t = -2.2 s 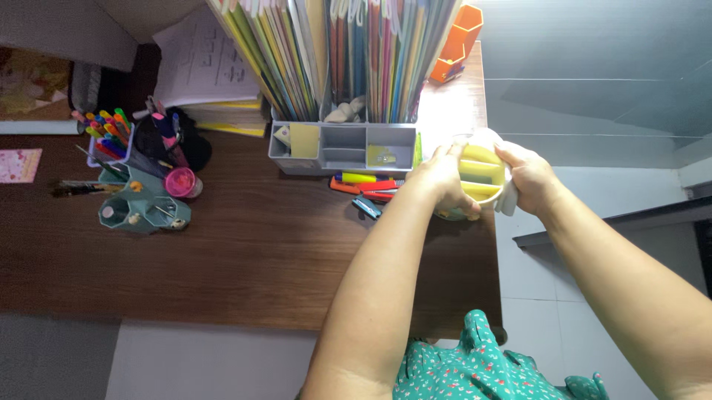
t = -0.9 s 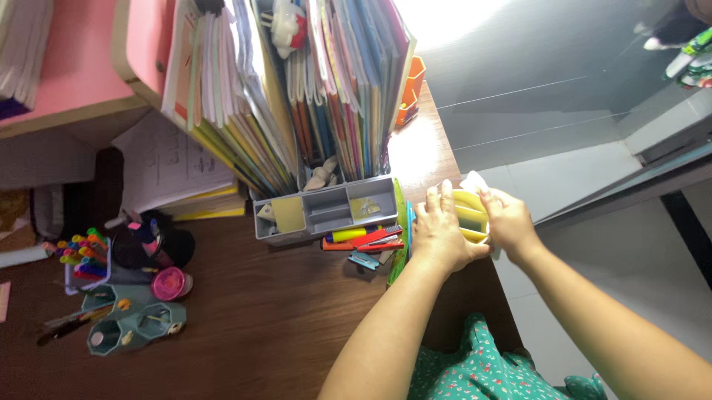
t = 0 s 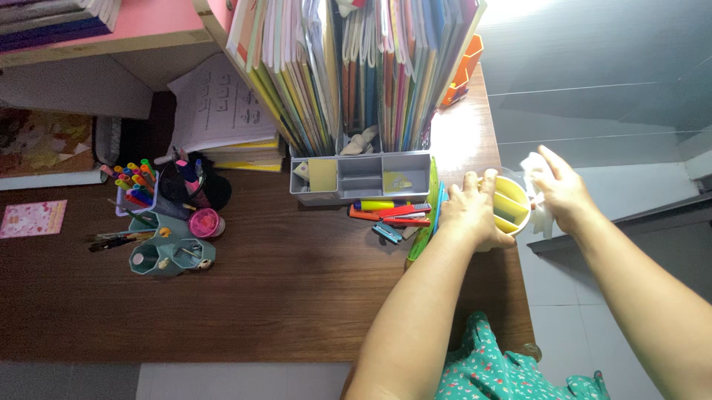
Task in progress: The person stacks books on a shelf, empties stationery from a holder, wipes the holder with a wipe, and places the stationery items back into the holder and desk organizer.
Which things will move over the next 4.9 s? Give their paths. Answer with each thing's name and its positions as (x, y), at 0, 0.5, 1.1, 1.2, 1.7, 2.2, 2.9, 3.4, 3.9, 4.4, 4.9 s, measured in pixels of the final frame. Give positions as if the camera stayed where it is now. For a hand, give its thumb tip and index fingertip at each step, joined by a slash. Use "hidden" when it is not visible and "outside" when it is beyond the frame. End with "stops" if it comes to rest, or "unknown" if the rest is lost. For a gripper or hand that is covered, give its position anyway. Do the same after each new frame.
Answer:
round yellow pen holder: (504, 208) (505, 208) (499, 200) (499, 199) (485, 193) (499, 205) stops
white wipe: (537, 194) (558, 224) (538, 247) (532, 243) (494, 150) (355, 222) (334, 250) stops
red stapler: (403, 214) (403, 214) (403, 214) (403, 214) (403, 214) (394, 212) (480, 183) (514, 194) (512, 196) stops
left hand: (510, 249)/(489, 167) (510, 248)/(487, 167) (519, 225)/(465, 162) (521, 219)/(462, 162) (481, 186)/(467, 175) (344, 238)/(337, 226) (450, 224)/(442, 192) (510, 211)/(498, 177) (502, 211)/(497, 180) (505, 210)/(508, 187) (508, 210)/(508, 206)
right hand: (541, 171)/(540, 153) (539, 179)/(521, 202) (525, 195)/(505, 195) (511, 191)/(496, 183) (493, 164)/(505, 138) (405, 221)/(408, 208) (481, 197)/(489, 170) (518, 205)/(514, 171) (521, 210)/(505, 186) (523, 208)/(518, 191) (524, 208)/(519, 199)

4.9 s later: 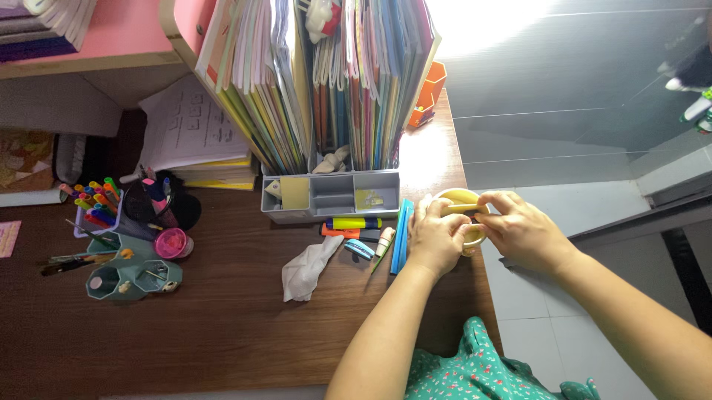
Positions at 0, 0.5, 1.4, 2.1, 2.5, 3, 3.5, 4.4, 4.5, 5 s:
orange highlighter: (349, 233) (349, 233) (349, 233) (338, 245) (387, 213) (478, 180) (451, 207) hidden hidden hidden
left hand: (468, 228)/(468, 224) (441, 217)/(444, 210) (355, 245)/(359, 241) (385, 247)/(381, 237) (379, 221)/(376, 208) (470, 197)/(467, 163) (444, 216)/(446, 209) (424, 237)/(436, 213) (425, 236)/(434, 212) (376, 230)/(381, 229)
right hand: (482, 227)/(477, 218) (474, 232)/(473, 223) (388, 281)/(378, 271) (380, 276)/(375, 265) (398, 248)/(394, 235) (470, 198)/(477, 162) (448, 218)/(444, 207) (444, 222)/(443, 215) (443, 218)/(446, 216) (434, 213)/(438, 202)

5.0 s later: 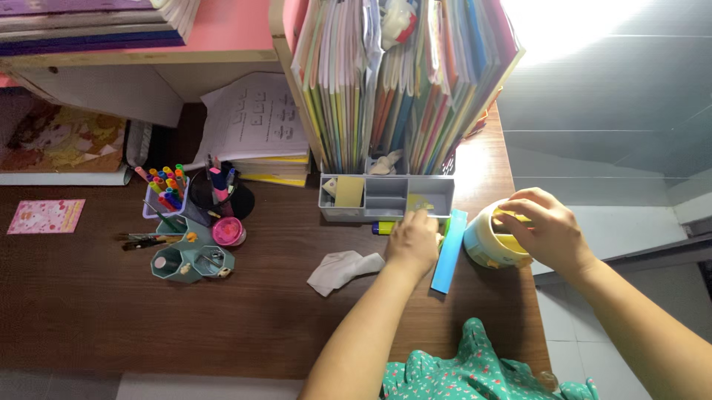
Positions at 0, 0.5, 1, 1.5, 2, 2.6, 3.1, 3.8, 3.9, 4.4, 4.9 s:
yellow and blue glue stick: (384, 228) (411, 232) (415, 226) (526, 203) (540, 214) (542, 219) (539, 216) (534, 213) (541, 204) (520, 219) (514, 225)
left hand: (425, 233)/(430, 232) (400, 240)/(399, 234) (413, 239)/(417, 234) (502, 220)/(497, 207) (499, 224)/(493, 219) (500, 221)/(497, 216) (496, 224)/(497, 217) (496, 219)/(496, 212) stops
right hand: (496, 219)/(499, 209) (429, 246)/(423, 238) (429, 234)/(422, 215) (560, 203)/(556, 186) (557, 215)/(554, 202) (552, 216)/(547, 202) (549, 210)/(543, 196) (542, 206)/(538, 194) (562, 194)/(554, 183) (518, 223)/(516, 213) (517, 227)/(512, 221)

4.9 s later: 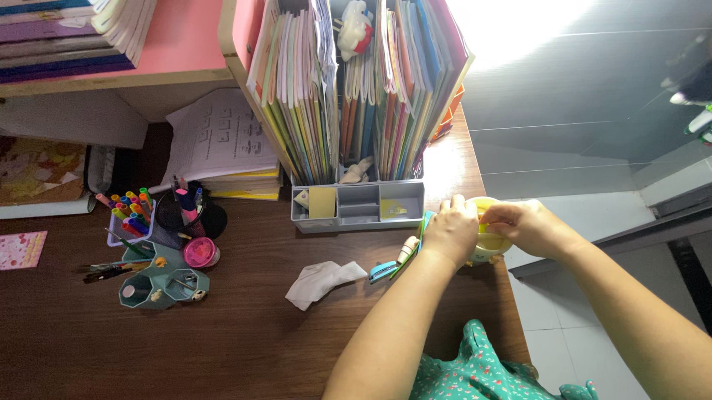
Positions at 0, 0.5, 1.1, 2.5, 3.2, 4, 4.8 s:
orange highlighter: hidden hidden hidden (491, 202) (540, 190) (530, 192) (489, 204)
yellow and blue glue stick: (485, 226) (488, 220) (509, 213) (505, 208) (540, 203) (530, 203) (498, 209)
left hand: (468, 221)/(465, 212) (467, 222)/(464, 211) (473, 227)/(467, 218) (492, 203)/(485, 197) (532, 182)/(522, 220) (515, 185)/(509, 180) (478, 231)/(477, 208)
right hand: (489, 227)/(485, 221) (490, 223)/(495, 212) (518, 210)/(522, 204) (496, 220)/(491, 196) (537, 217)/(519, 180) (523, 214)/(526, 184) (499, 218)/(495, 187)

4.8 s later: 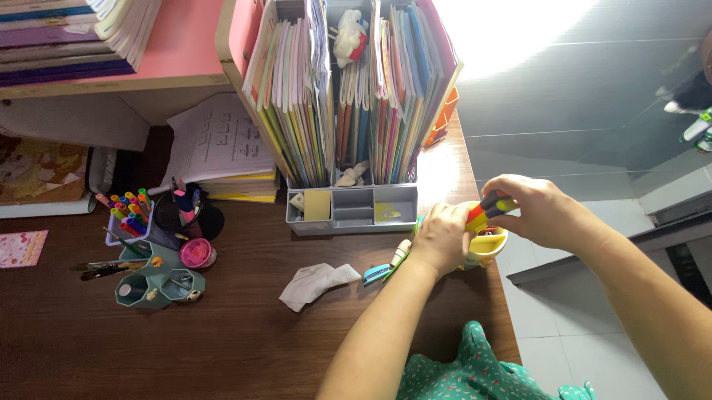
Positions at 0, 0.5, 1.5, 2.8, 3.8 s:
left hand: (471, 235)/(471, 212) (464, 236)/(463, 213) (464, 219)/(475, 197) (458, 221)/(459, 213) (452, 230)/(454, 229)
right hand: (491, 222)/(488, 192) (479, 224)/(473, 195) (481, 218)/(480, 191) (495, 223)/(493, 208) (499, 219)/(496, 205)

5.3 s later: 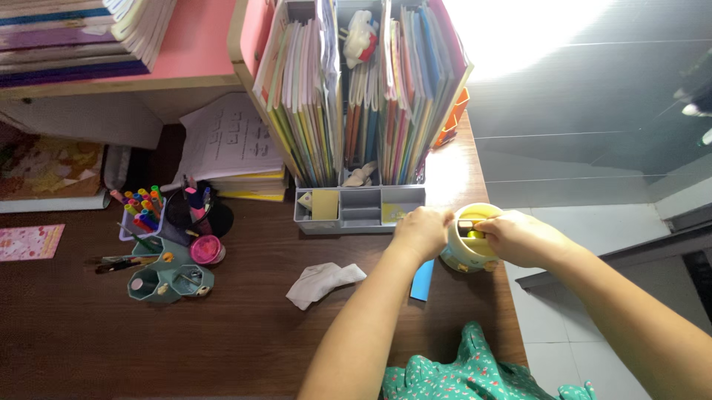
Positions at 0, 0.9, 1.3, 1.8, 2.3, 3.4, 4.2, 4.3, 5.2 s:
small beige tube: hidden (396, 262) (396, 262) (477, 206) (484, 216) (490, 234) (484, 237) stops
small light blue stapler: (378, 279) (378, 279) (378, 279) (378, 279) (378, 279) (378, 279) (378, 279) (380, 277) (395, 255)
left hand: (451, 222)/(452, 220) (384, 282)/(386, 271) (381, 284)/(384, 272) (452, 234)/(451, 223) (483, 235)/(479, 215) (483, 247)/(477, 232) (443, 228)/(450, 219) (423, 226)/(430, 220) (394, 266)/(390, 253)
right hand: (489, 234)/(476, 231) (407, 261)/(398, 253) (410, 266)/(401, 254) (482, 210)/(484, 204) (492, 220)/(485, 207) (490, 234)/(497, 228) (485, 230)/(485, 224) (464, 235)/(461, 229) (395, 267)/(395, 253)

